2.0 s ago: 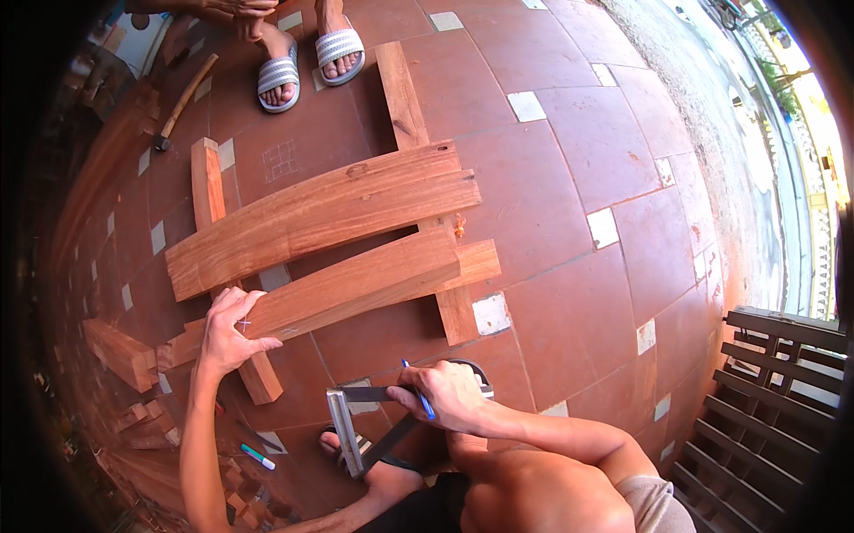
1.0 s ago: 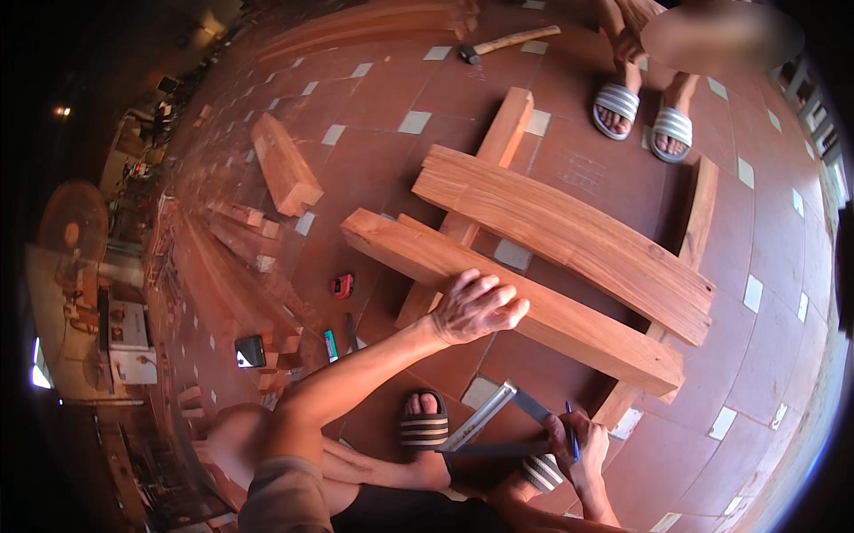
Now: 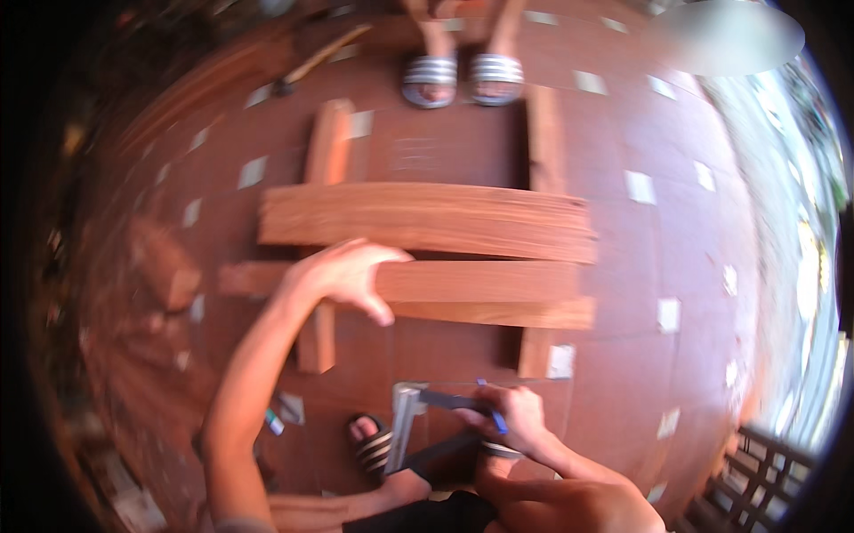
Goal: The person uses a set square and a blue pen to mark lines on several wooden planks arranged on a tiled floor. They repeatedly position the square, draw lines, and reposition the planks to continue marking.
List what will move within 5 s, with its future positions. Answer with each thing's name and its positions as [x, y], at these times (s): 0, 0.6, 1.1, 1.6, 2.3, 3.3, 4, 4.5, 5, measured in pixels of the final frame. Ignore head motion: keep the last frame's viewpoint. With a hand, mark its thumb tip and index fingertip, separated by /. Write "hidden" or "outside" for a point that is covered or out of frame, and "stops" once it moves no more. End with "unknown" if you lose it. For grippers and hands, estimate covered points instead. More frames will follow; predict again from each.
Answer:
metal triangular set square: [424, 424] [439, 427] [449, 428] [433, 323] [449, 338] stops
blue pen: [492, 409] [507, 418] [516, 372] [552, 315] [572, 339] [591, 341] [563, 354] [554, 354] [554, 352]
narrow wooden plank with chalk marks: [407, 281] [392, 330] [402, 348] stops
left hand: [385, 318]/[407, 261] [349, 364]/[370, 300] [399, 439]/[410, 431] [439, 378]/[463, 352] [472, 386]/[495, 371] [472, 395]/[498, 372] [474, 395]/[496, 374] stops
right hand: [463, 411]/[478, 402] [477, 417]/[497, 416] [500, 363]/[507, 359] [544, 320]/[530, 291] [559, 338]/[546, 317] [565, 333]/[562, 329] [530, 351]/[531, 337] [522, 352]/[523, 339] [523, 352]/[523, 339]

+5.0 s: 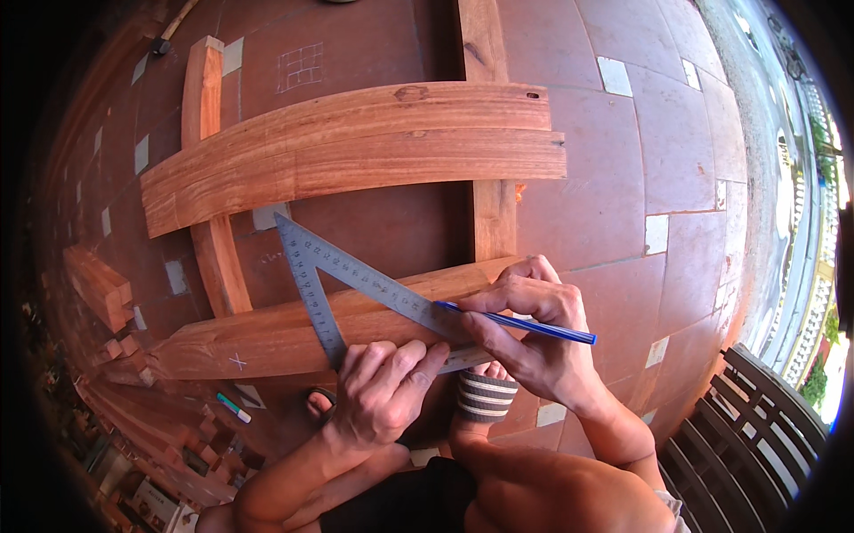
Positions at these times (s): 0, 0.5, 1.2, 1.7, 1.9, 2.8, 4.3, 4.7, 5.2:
metal triangular set square: [371, 306] [372, 304] [377, 304] [81, 313] outside [612, 256] [476, 257] [349, 282] [307, 295]
blue pen: [515, 321] [514, 319] [574, 344] [440, 362] [468, 366] [634, 314] [544, 271] [443, 302] [385, 325]
narrow wooden plank with chalk marks: [327, 333] [327, 333] [327, 333] [327, 333] [327, 333] [286, 292] [296, 325] [289, 344] [250, 360]
left hand: [424, 370]/[441, 346] [425, 361]/[438, 346] [419, 365]/[437, 344] [157, 409]/[128, 329] outside/[287, 518] [273, 303]/[271, 259] [319, 384]/[297, 337] [310, 380]/[285, 326] [282, 283]/[254, 237]
right hand: [469, 324]/[467, 305] [468, 324]/[465, 302] [537, 336]/[533, 322] [388, 392]/[399, 309] [355, 427]/[405, 295] [615, 261]/[609, 260] [488, 265]/[525, 277] [392, 294]/[411, 295] [349, 314]/[351, 304]

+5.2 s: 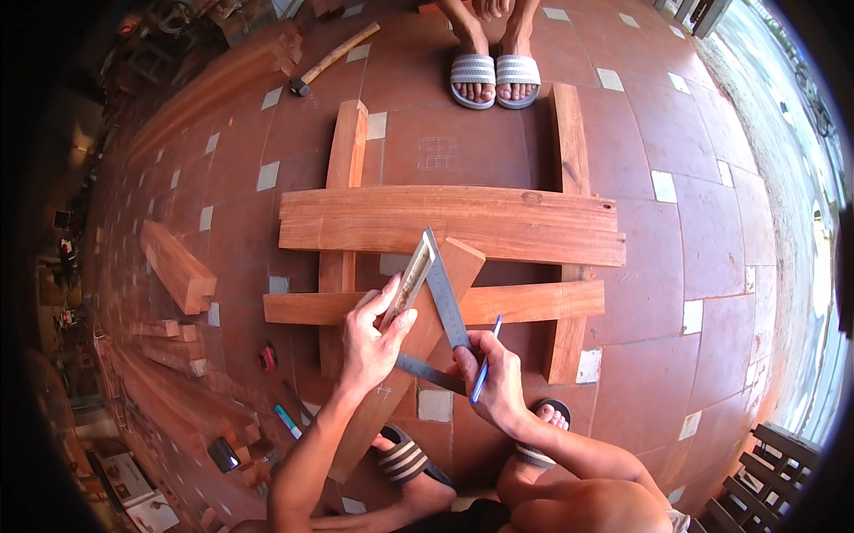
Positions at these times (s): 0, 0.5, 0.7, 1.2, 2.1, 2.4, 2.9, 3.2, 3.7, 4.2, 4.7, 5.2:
metal triangular set square: [430, 326] [427, 322] [429, 322] [434, 319] [439, 323] [440, 318] [440, 316] [440, 316] [442, 316] [440, 323] [601, 275] [609, 283]
blue pen: [486, 360] [487, 361] [492, 363] [498, 363] [501, 285] [498, 277] [498, 292] [514, 316] [498, 288] [510, 368] [635, 332] [642, 333]
left hand: [412, 312]/[396, 273] [409, 307]/[398, 273] [411, 303]/[400, 270] [411, 298]/[402, 264] [415, 305]/[404, 268] [414, 302]/[407, 262] [418, 300]/[404, 266] [418, 299]/[402, 265] [416, 300]/[405, 263] [419, 325]/[399, 287] outside outside
right hand: [460, 347]/[461, 341] [463, 351]/[461, 342] [464, 352]/[464, 344] [470, 350]/[468, 341] [480, 268]/[476, 258] [471, 262]/[468, 255] [476, 280]/[474, 267] [488, 301]/[486, 291] [476, 274]/[474, 263] [494, 347]/[490, 354] [633, 301]/[612, 325] [642, 302]/[621, 324]

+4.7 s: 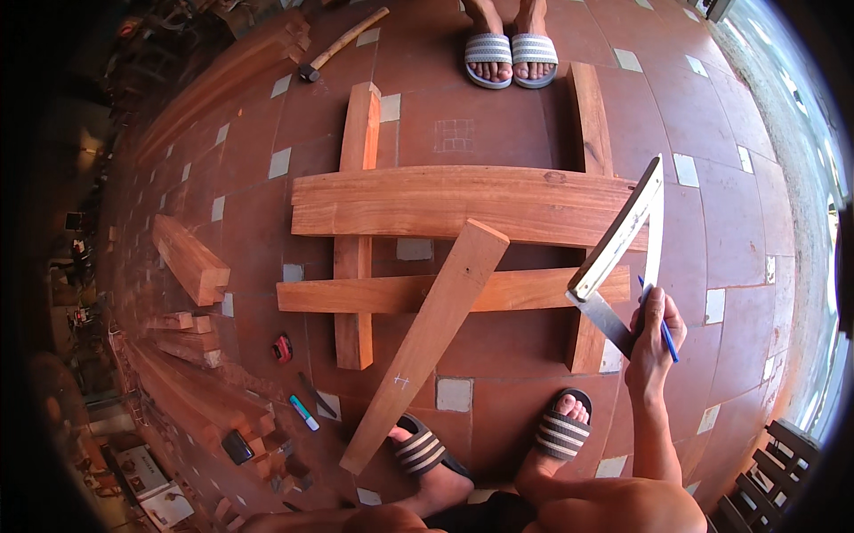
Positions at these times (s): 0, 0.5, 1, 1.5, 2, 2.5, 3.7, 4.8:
metal triangular set square: [624, 260] [632, 268] [643, 261] [648, 256] [663, 253] [679, 241] [681, 283] [670, 288]
blue pen: [659, 320] [666, 321] [673, 317] [675, 314] [685, 307] [692, 307] [694, 331] [680, 330]
narrow wooden plank with chalk marks: [424, 344] [424, 344] [424, 344] [424, 344] [424, 344] [427, 339] [381, 311] [395, 266]
right hand: [658, 287]/[636, 312] [666, 288]/[646, 311] [675, 284]/[654, 311] [676, 281]/[656, 303] [687, 275]/[666, 292] [696, 276]/[678, 295] [693, 309]/[682, 318] [679, 316]/[684, 314]

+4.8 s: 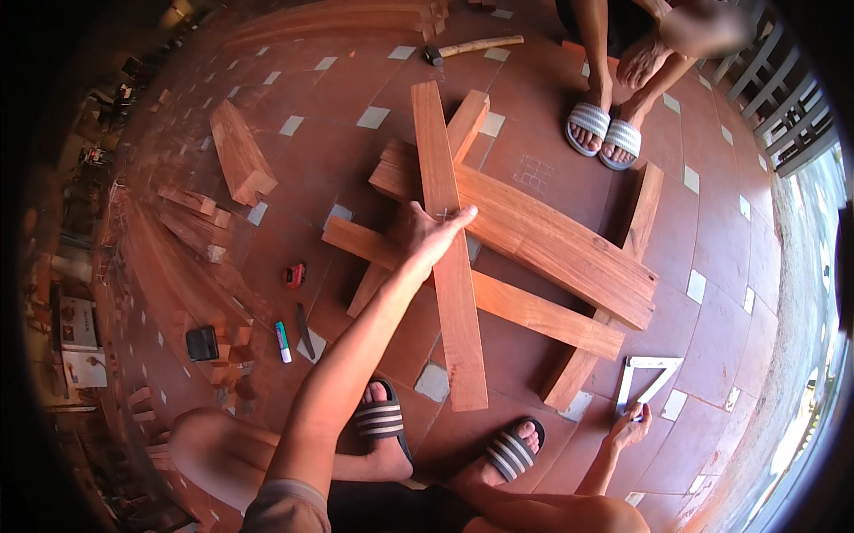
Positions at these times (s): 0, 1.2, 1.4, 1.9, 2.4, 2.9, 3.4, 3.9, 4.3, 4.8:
blue pen: [638, 417] [518, 378] [516, 380] [540, 372] [520, 349] [453, 207] [392, 192] [351, 183] [420, 226] [560, 288]
narrow wooden plank with chalk marks: [450, 251] [436, 240] [433, 244] [462, 258] [411, 250] [365, 181] [319, 160] [303, 174] [298, 193] [289, 173]
left hand: [478, 210]/[424, 205] [386, 202]/[448, 200] [367, 212]/[440, 209] [422, 206]/[444, 212] [344, 187]/[368, 210] [299, 164]/[332, 168] [288, 168]/[309, 164] [298, 196]/[325, 191] [292, 228]/[320, 223] [313, 198]/[305, 199]
right hand: [642, 404]/[647, 406] [467, 396]/[506, 346] [463, 399]/[501, 348] [500, 396]/[511, 366] [480, 378]/[487, 349] [403, 222]/[415, 223] [329, 178]/[343, 190] [318, 176]/[324, 195] [396, 232]/[402, 222] [514, 333]/[537, 288]

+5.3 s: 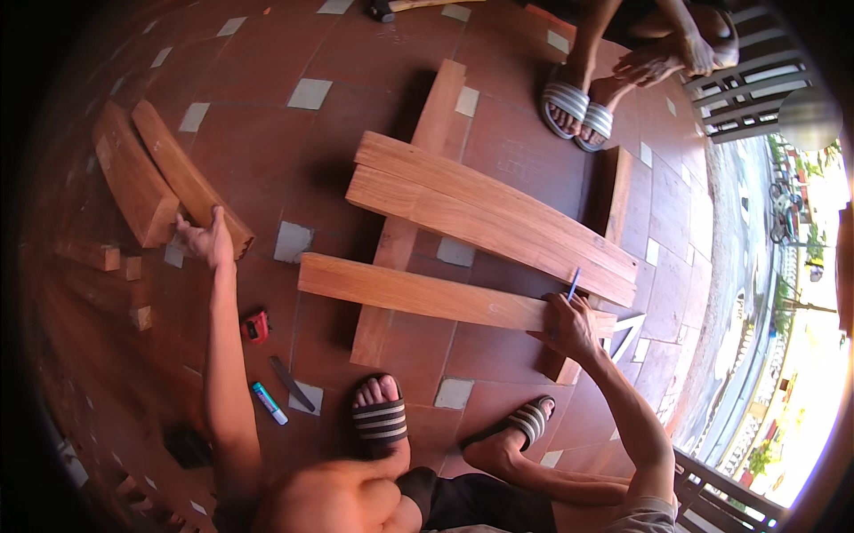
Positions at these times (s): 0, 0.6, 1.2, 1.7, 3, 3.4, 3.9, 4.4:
blue pen: [572, 286] [557, 332] [475, 321] [302, 203] [268, 166] [262, 156] [269, 159] [238, 144]
narrow wooden plank with chalk marks: [191, 180] [203, 169] [203, 169] [203, 169] [194, 163] [192, 163] [191, 154] [172, 151]
narrow wooden plank with chalk marks: [456, 301] [459, 288] [385, 246] [252, 168] [218, 142] [217, 144] [219, 134] [198, 130]
left hand: [220, 203]/[184, 210] [335, 289]/[327, 273] [389, 264]/[391, 261] [251, 238]/[229, 239] [271, 202]/[222, 206] [262, 207]/[224, 208] [268, 238]/[231, 226] [263, 233]/[231, 225]
right hand: [535, 333]/[549, 298] [521, 360]/[535, 335] [434, 365]/[445, 313] [281, 233]/[289, 201] [262, 223]/[256, 153] [257, 230]/[252, 151] [242, 226]/[256, 156] [217, 212]/[230, 143]

